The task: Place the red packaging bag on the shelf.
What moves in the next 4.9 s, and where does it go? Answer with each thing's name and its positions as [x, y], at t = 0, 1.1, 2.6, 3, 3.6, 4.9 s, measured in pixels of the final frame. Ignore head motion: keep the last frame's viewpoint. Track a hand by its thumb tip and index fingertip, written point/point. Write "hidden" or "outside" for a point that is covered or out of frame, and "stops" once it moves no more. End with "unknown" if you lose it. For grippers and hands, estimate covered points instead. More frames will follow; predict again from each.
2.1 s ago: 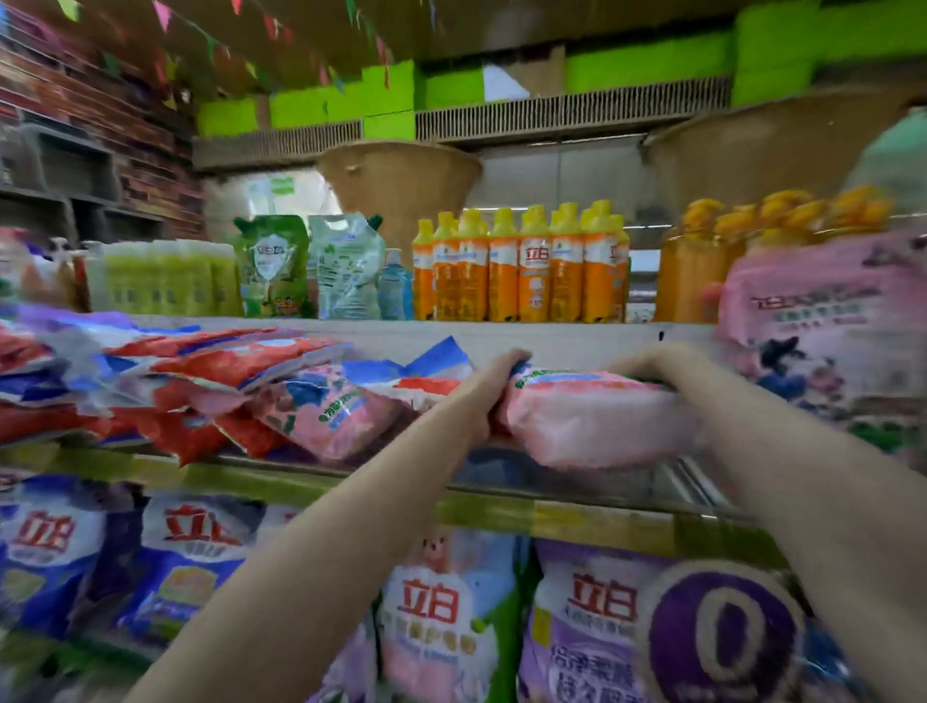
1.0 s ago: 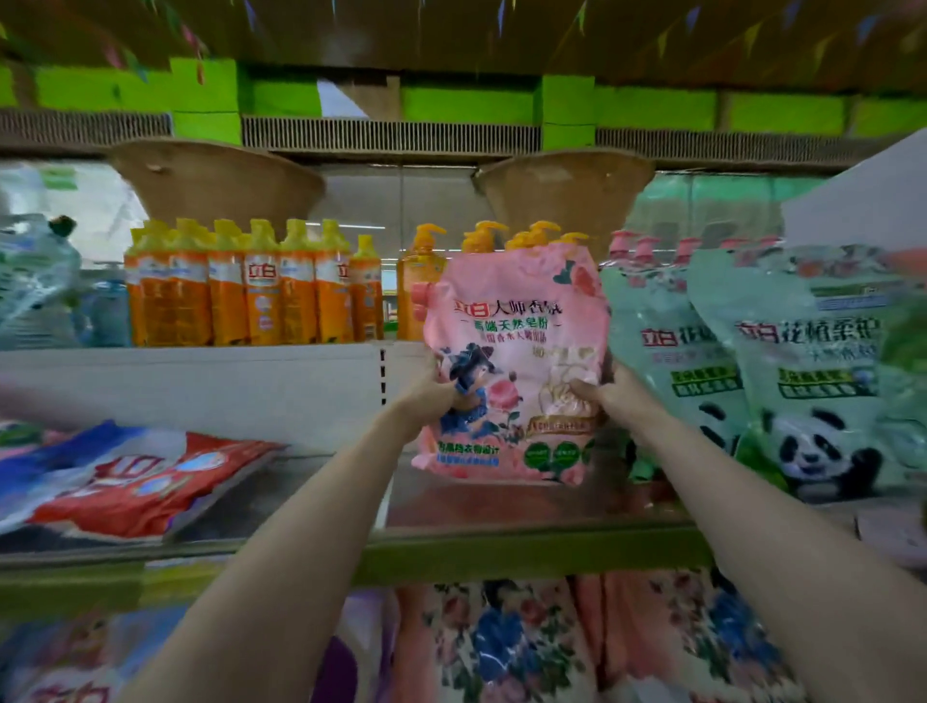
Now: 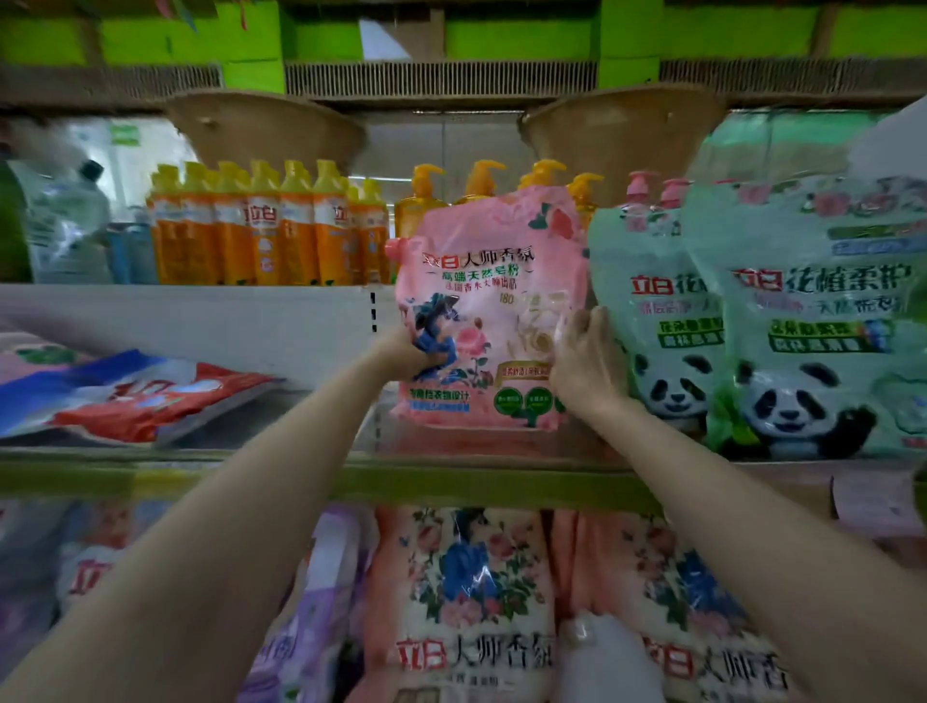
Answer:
pink spouted detergent pouch: [488, 312] hidden [414, 304] stops
red, white and blue detergent bag: [130, 399] [56, 413] [202, 312] [234, 331] [297, 326] [330, 321]
left hand: [447, 357]/[438, 359] outside [111, 219]/[126, 211] [144, 235]/[153, 234] [214, 266]/[176, 236] [123, 345]/[115, 333]
right hand: [569, 344]/[579, 313] outside [231, 346]/[256, 327] [277, 317]/[282, 316] [318, 331]/[331, 325] [212, 348]/[226, 330]

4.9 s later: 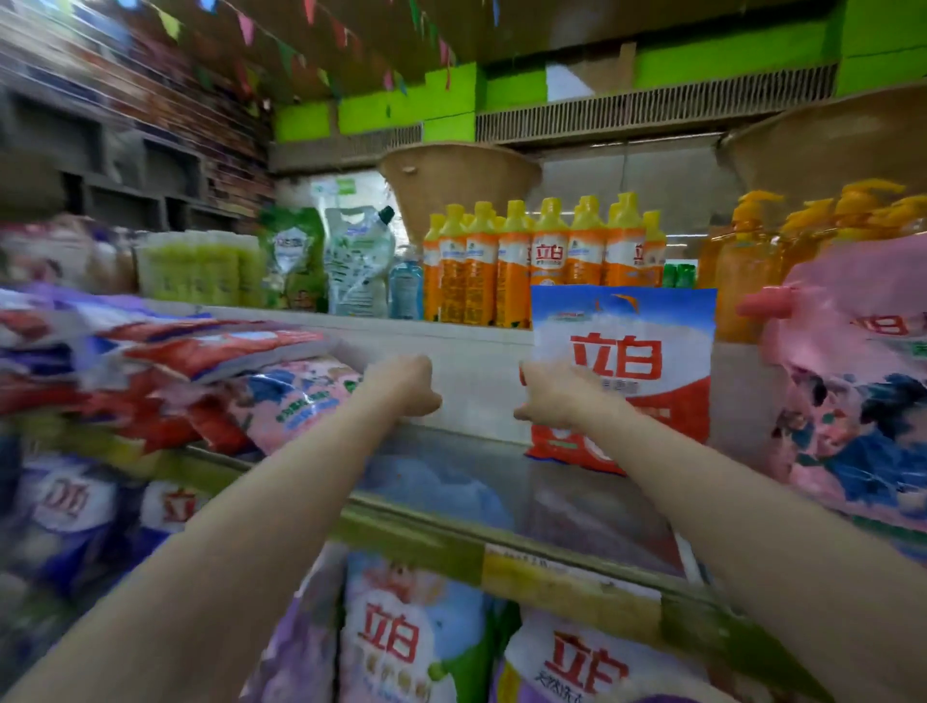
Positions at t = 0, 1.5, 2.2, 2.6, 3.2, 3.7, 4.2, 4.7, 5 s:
red, white and blue detergent bag: [167, 329] [206, 308] [513, 320] [628, 334] [610, 373] stops
left hand: [440, 390]/[427, 374] [189, 300]/[186, 303] [449, 325]/[422, 317] [562, 384]/[567, 362] [542, 426]/[531, 397] [529, 423]/[533, 383] [528, 426]/[506, 413] [412, 388]/[408, 375] [267, 348]/[265, 341]
right hand: [524, 403]/[531, 382] [255, 332]/[275, 338] [524, 360]/[515, 345] [643, 411]/[649, 368] [641, 448]/[662, 407] [652, 468]/[658, 415] [653, 448]/[696, 434] [479, 428]/[491, 387] [354, 392]/[369, 360]

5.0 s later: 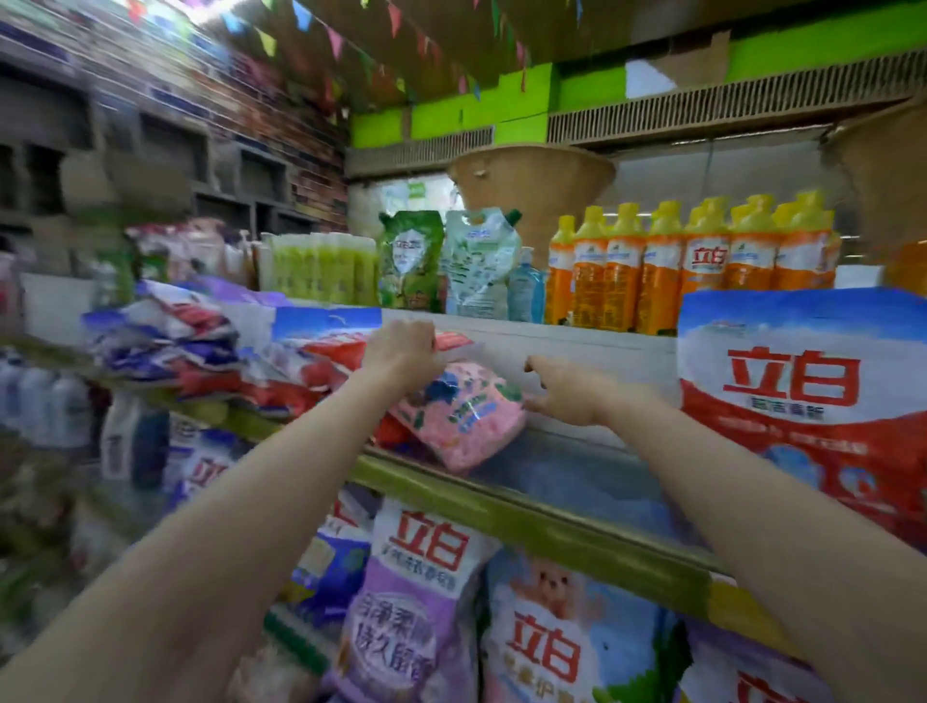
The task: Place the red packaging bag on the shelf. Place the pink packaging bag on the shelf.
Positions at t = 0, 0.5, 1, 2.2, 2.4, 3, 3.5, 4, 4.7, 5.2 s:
red, white and blue detergent bag: [355, 345] [386, 350] [433, 285] [745, 274] [782, 319] [804, 411] stops
pink spouted detergent pouch: [461, 410] [461, 410] [461, 410] [461, 410] [461, 410] [461, 410] [461, 410] [461, 410] [424, 387] [432, 384]
left hand: [439, 349]/[431, 342] [365, 330]/[349, 348] [367, 302]/[362, 290] [680, 300]/[658, 292] [719, 335]/[688, 324] [745, 436]/[716, 411] [751, 488]/[688, 425] [625, 437]/[611, 415] [447, 391]/[411, 397] [469, 384]/[400, 411]
right hand: [523, 397]/[528, 365] [434, 343]/[447, 340] [457, 317]/[476, 323] [837, 293]/[814, 311] [831, 403]/[830, 368] [858, 509]/[876, 451] [846, 499]/[913, 474] [744, 476]/[735, 450] [485, 424]/[497, 385] [543, 416]/[563, 432]

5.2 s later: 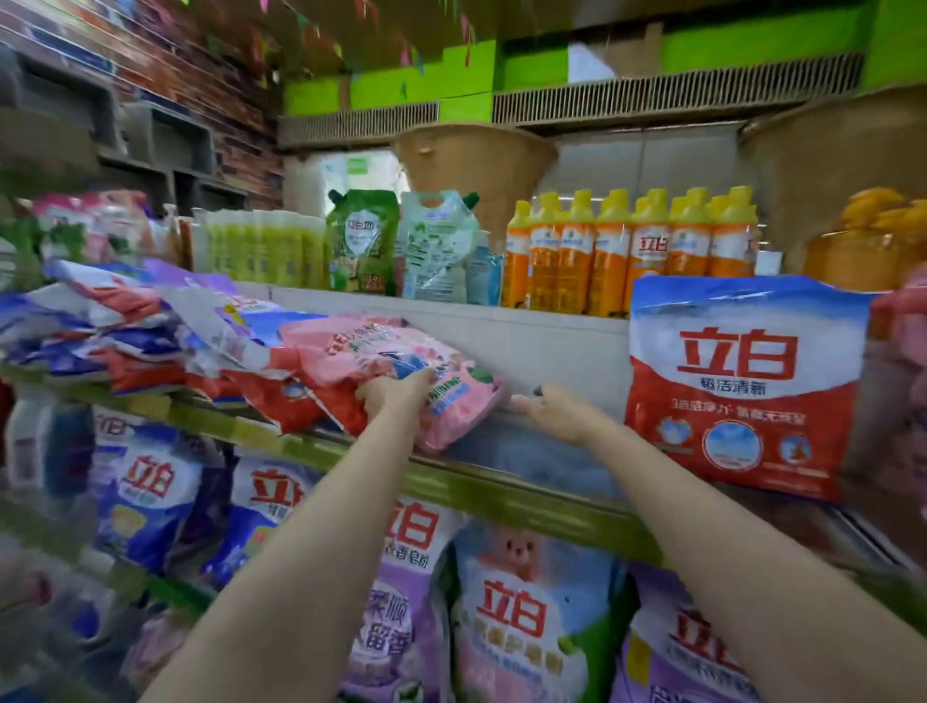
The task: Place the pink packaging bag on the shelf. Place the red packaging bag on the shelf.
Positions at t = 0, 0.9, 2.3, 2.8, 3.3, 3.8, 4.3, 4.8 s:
pink spouted detergent pouch: [398, 370] [456, 241] outside outside outside outside outside outside
left hand: [438, 369]/[368, 397] [410, 290]/[407, 273] outside/[894, 282] outside outside outside [709, 453]/[683, 432] [424, 426]/[404, 416]
right hand: [511, 396]/[528, 410] [502, 300]/[509, 289] outside outside outside outside [842, 491]/[832, 434] [551, 439]/[551, 392]

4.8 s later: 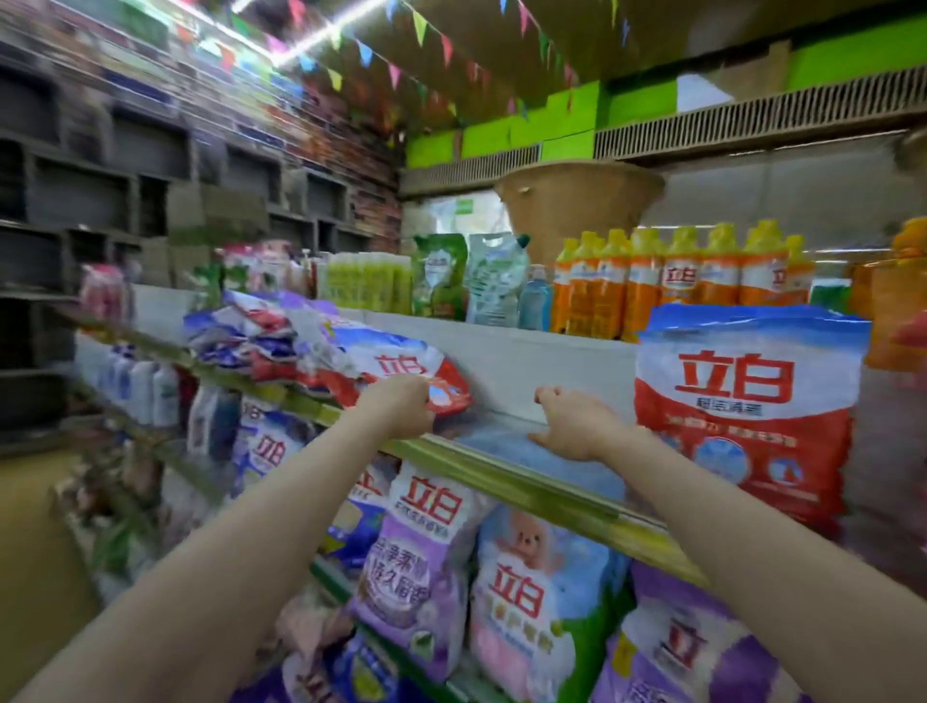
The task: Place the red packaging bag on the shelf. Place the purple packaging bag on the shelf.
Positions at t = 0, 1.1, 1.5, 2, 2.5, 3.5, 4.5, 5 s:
red, white and blue detergent bag: [403, 370] [435, 369] [517, 343] [686, 324] [740, 409] [721, 405] [657, 394] [657, 394]
left hand: [430, 410]/[421, 403] [410, 360]/[395, 355] [452, 332]/[445, 324] [596, 351]/[603, 332] [648, 421]/[658, 409] [645, 435]/[631, 411] [378, 370]/[369, 365] [334, 340]/[330, 351]
right hand: [528, 430]/[540, 396] [503, 381]/[536, 369] [523, 348]/[525, 355] [699, 382]/[708, 347] [778, 463]/[782, 444] [771, 495]/[796, 443] [454, 396]/[467, 373] [394, 372]/[404, 357]

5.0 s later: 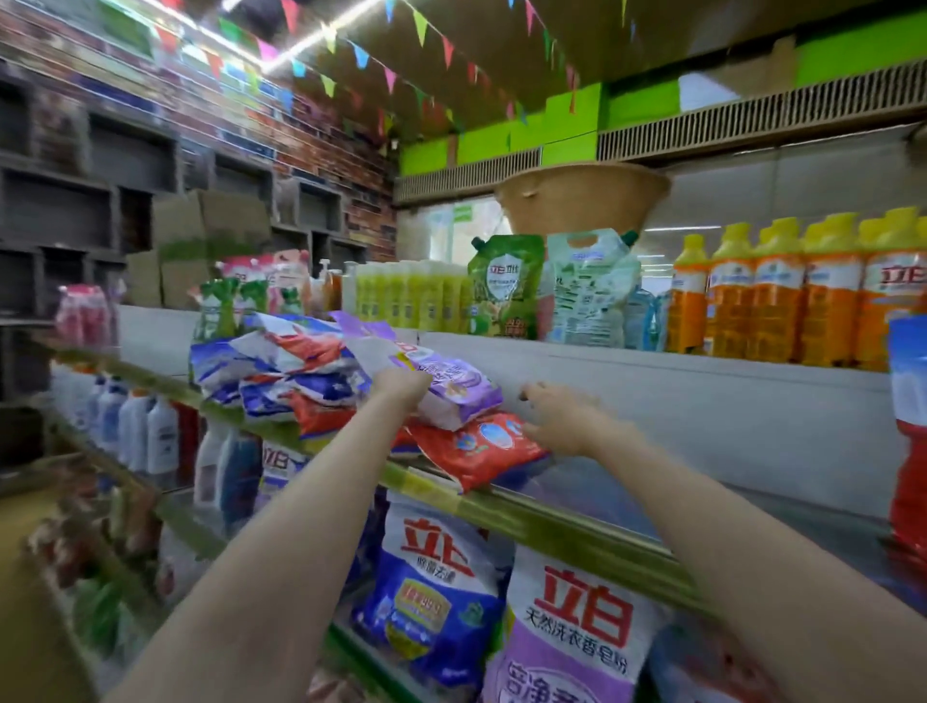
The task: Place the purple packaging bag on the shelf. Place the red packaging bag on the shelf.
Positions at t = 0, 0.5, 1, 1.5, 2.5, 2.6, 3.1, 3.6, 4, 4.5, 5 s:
purple soap powder bag: [427, 377] [451, 366] [648, 376] [713, 388] stops
red, white and blue detergent bag: [471, 439] [471, 439] [471, 439] [471, 439] [471, 439] [471, 439] [471, 439] [461, 425] [513, 374] [607, 360] outside
left hand: [425, 379]/[413, 392] [459, 382]/[410, 384] [562, 400]/[563, 379] [645, 416]/[643, 414] [576, 436]/[568, 422] [535, 430]/[525, 415] [405, 413]/[363, 387] [427, 404]/[402, 397] [463, 359]/[479, 341] [522, 348]/[533, 337] outside
right hand: [519, 422]/[522, 398] [584, 434]/[594, 420] [649, 467]/[663, 432] [738, 470]/[758, 442] [681, 452]/[688, 438] [616, 453]/[619, 433] [517, 436]/[523, 416] [542, 445]/[558, 435] [545, 430]/[576, 435] [634, 407]/[638, 390] outside

